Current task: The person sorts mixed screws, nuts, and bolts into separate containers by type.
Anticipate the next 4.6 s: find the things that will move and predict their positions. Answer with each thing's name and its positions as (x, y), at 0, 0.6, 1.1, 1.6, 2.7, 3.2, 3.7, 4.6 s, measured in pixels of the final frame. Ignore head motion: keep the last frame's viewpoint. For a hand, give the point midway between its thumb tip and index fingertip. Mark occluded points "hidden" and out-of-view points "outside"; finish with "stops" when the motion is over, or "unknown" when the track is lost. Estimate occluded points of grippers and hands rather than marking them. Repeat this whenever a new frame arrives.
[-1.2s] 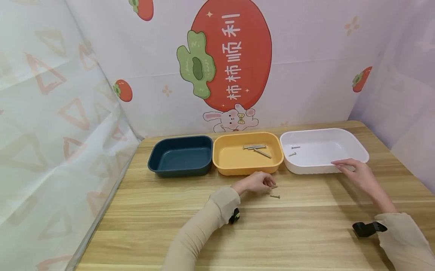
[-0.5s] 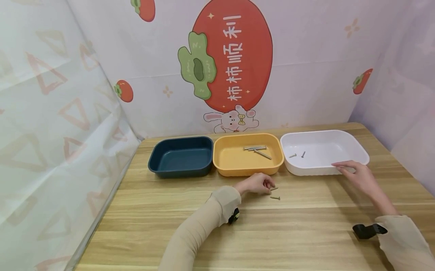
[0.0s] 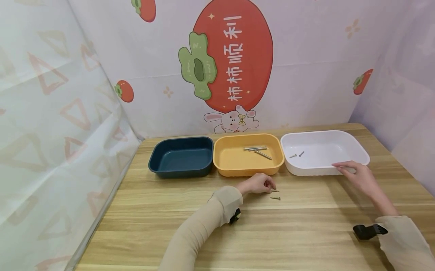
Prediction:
short silver screw: (275, 191) (278, 188) (287, 181) (298, 175) (294, 163) stops
left hand: (274, 192) (278, 190) (288, 183) (298, 175) (300, 161) (297, 170) (286, 187) (277, 201)

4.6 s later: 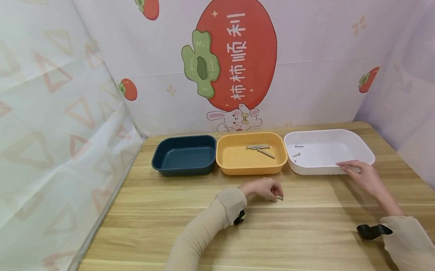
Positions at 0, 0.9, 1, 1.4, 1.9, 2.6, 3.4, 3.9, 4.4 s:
short silver screw: (279, 198) (279, 198) (279, 198) (279, 197) (281, 196) (291, 183) (302, 163) (304, 159) hidden
left hand: (280, 200) (281, 200) (281, 200) (281, 199) (282, 197) (292, 184) (303, 165) (305, 161) (307, 162)

